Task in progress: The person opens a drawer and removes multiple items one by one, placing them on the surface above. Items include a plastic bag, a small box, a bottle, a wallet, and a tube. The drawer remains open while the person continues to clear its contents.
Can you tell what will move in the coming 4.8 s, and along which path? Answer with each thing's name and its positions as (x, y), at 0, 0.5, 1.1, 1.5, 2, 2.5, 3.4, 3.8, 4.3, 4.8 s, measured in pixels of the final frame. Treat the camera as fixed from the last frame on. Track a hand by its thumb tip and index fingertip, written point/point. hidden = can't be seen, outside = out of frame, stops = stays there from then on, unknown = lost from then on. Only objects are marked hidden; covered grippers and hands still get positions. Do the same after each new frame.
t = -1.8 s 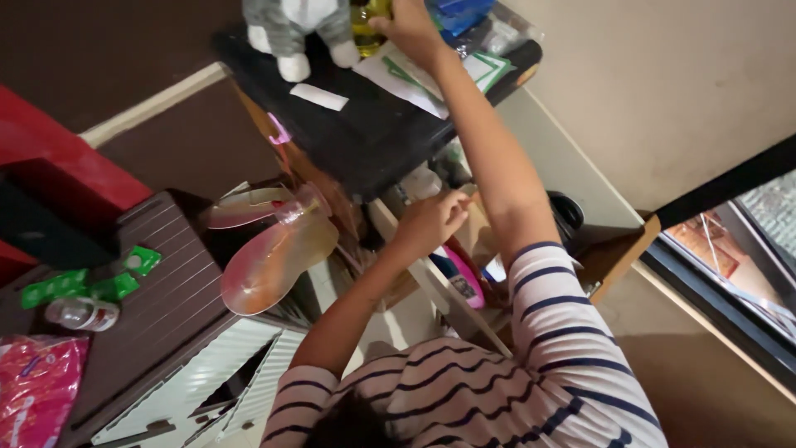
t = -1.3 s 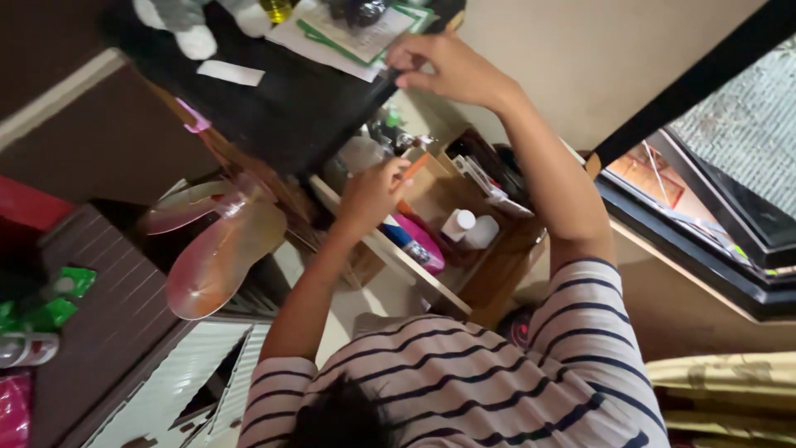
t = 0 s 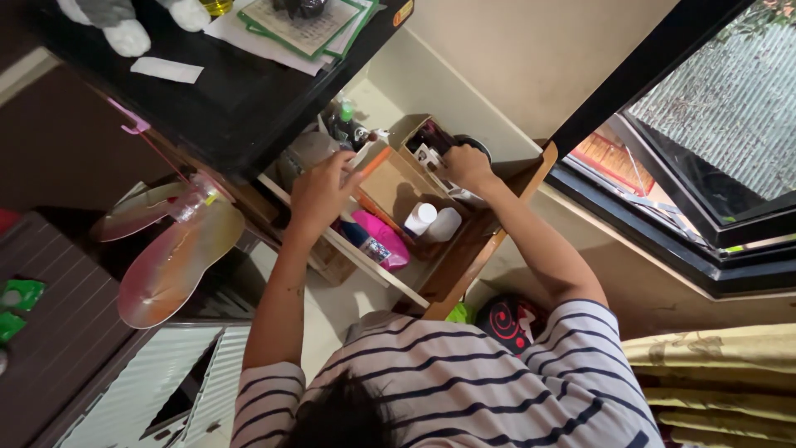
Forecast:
stack of white printed sachets: (435, 163) (437, 148) (418, 156) (409, 161) (408, 159) (395, 148) (386, 147) (363, 134) (210, 50) (195, 24)
left hand: (362, 174)/(354, 158) (360, 176)/(353, 159) (369, 165)/(369, 135) (392, 176)/(394, 152) (396, 169)/(395, 151) (379, 164)/(380, 147) (376, 160)/(369, 136) (349, 153)/(337, 132) (203, 69)/(188, 46) (171, 53)/(172, 28)
right hand: (435, 171)/(448, 171) (449, 148)/(460, 148) (434, 145)/(449, 146) (419, 154)/(438, 151) (415, 138)/(421, 142) (447, 125)/(431, 92) (416, 147)/(418, 121) (417, 146)/(417, 112) (416, 143)/(412, 121) (416, 148)/(410, 128)

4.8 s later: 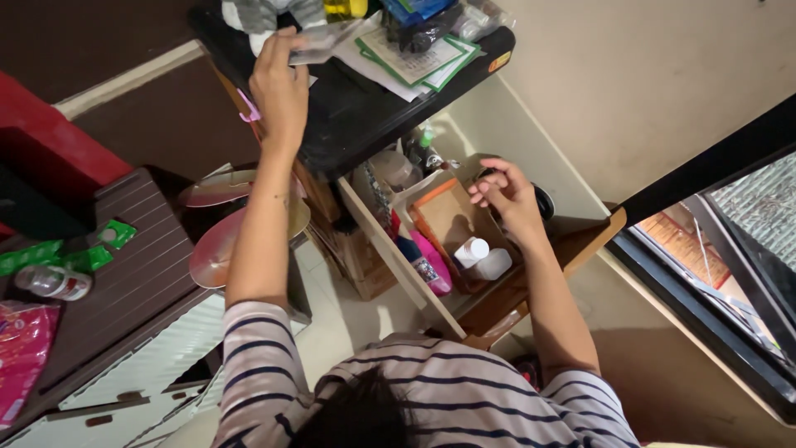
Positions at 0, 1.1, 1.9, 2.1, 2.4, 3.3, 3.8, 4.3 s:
stack of white printed sachets: (321, 44) (315, 82) (304, 79) stops
black zip wallet: (522, 191) (522, 191) (522, 191) (522, 191) (522, 191) (517, 169) stops
left hand: (295, 63)/(303, 44) (262, 85)/(301, 67) (352, 113)/(381, 93) (422, 172)/(442, 161) (431, 196)/(445, 186) (432, 208)/(436, 198) stops
right hand: (482, 183)/(480, 164) (480, 187)/(474, 175) (536, 161)/(535, 150) (550, 156)/(551, 144) (525, 171)/(527, 157) (511, 197)/(517, 186) (510, 198)/(520, 186) (518, 194)/(522, 182)

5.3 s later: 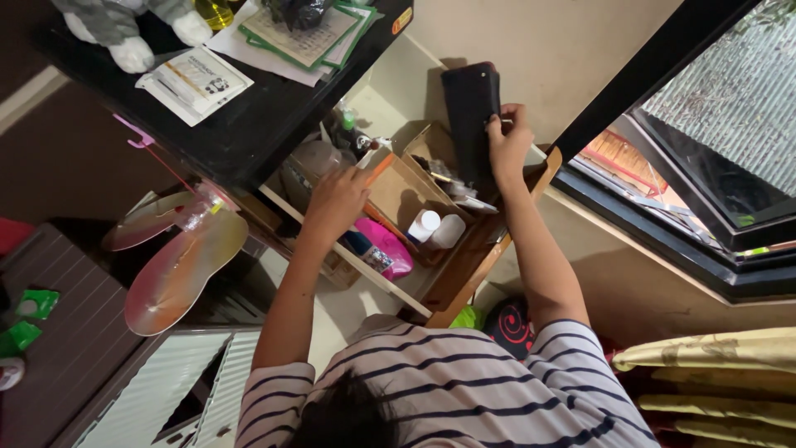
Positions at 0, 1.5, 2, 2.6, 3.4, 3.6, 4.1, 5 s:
black zip wallet: (471, 122) (432, 106) (333, 29) (245, 48) (249, 49) (248, 51) (255, 60) (255, 60)
left hand: (369, 195)/(372, 179) (381, 190)/(382, 169) (374, 181)/(381, 166) (374, 175)/(379, 162) (373, 179)/(377, 167) (373, 180)/(377, 167) (375, 181)/(380, 168) (381, 198)/(383, 184)
right hand: (494, 117)/(500, 112) (453, 101)/(452, 97) (361, 31)/outside (267, 38)/(257, 9) (266, 35)/(278, 30) (269, 39)/(276, 25) (314, 17)/(309, 17) (435, 159)/(430, 151)

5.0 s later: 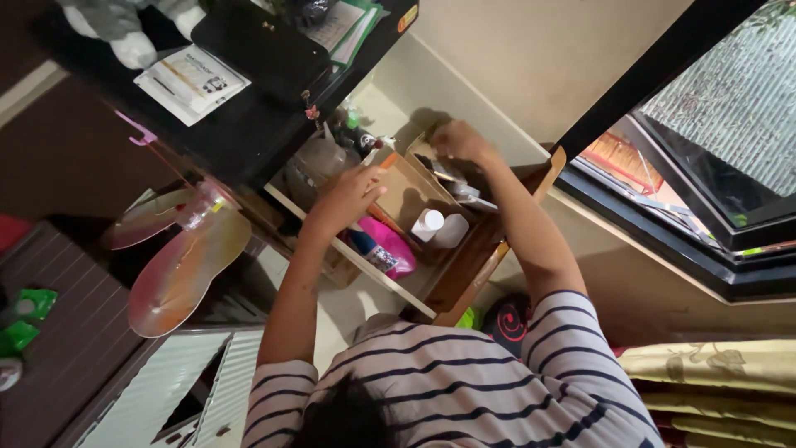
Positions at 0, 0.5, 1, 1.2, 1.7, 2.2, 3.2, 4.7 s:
red packet with cream blister card: (440, 173) (441, 170) (441, 167) (445, 167) (443, 153) (434, 143) (398, 161) (379, 157)
left hand: (384, 193)/(386, 179) (384, 196)/(384, 182) (384, 196)/(383, 181) (383, 197)/(382, 182) (383, 196)/(379, 184) (383, 197)/(380, 183) (387, 193)/(392, 173) (368, 182)/(368, 169)
right hand: (437, 154)/(431, 146) (438, 190)/(440, 173) (443, 169)/(449, 162) (447, 154)/(451, 153) (450, 138)/(452, 130) (446, 128)/(447, 125) (409, 146)/(414, 143) (400, 145)/(400, 139)

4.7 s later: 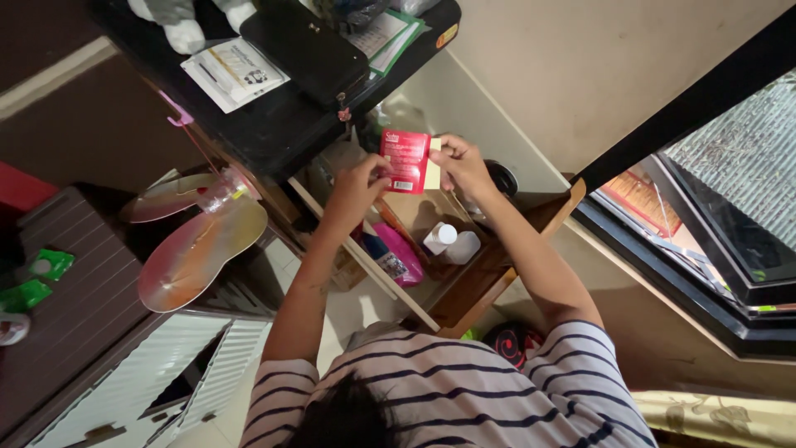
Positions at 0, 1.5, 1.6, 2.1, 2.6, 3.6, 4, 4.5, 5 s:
red packet with cream blister card: (408, 162) (283, 18) (268, 18) (275, 15) (280, 19) (282, 25) stops
left hand: (393, 185)/(395, 172) (405, 190)/(407, 177) (405, 190)/(408, 177) (403, 193)/(406, 180) (403, 194)/(406, 181) (403, 208)/(407, 192) (402, 209)/(403, 193) (399, 210)/(402, 193) (399, 214)/(397, 198)
right hand: (429, 153)/(430, 147) (318, 15)/(318, 25) (303, 13)/(301, 21) (298, 20)/(292, 25) (311, 23)/(307, 31) (474, 193)/(484, 190) (479, 248)/(463, 204) (482, 221)/(468, 207) (495, 207)/(494, 188)

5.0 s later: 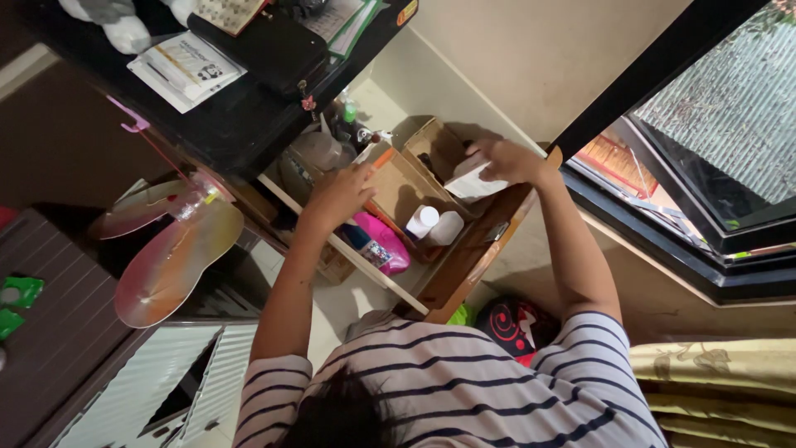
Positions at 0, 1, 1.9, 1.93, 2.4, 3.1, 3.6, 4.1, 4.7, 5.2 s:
red packet with cream blister card: (229, 11) (229, 11) (229, 11) (229, 11) (231, 5) outside stops
flat white box with clear packet: (476, 179) (379, 49) outside outside hidden hidden hidden outside stops
dark wristwatch: (427, 163) (427, 163) (427, 163) (427, 163) (427, 163) (427, 163) (427, 163) (429, 164) (429, 161) (431, 135)
right hand: (472, 178)/(469, 159) (398, 64)/(405, 20) outside outside unknown

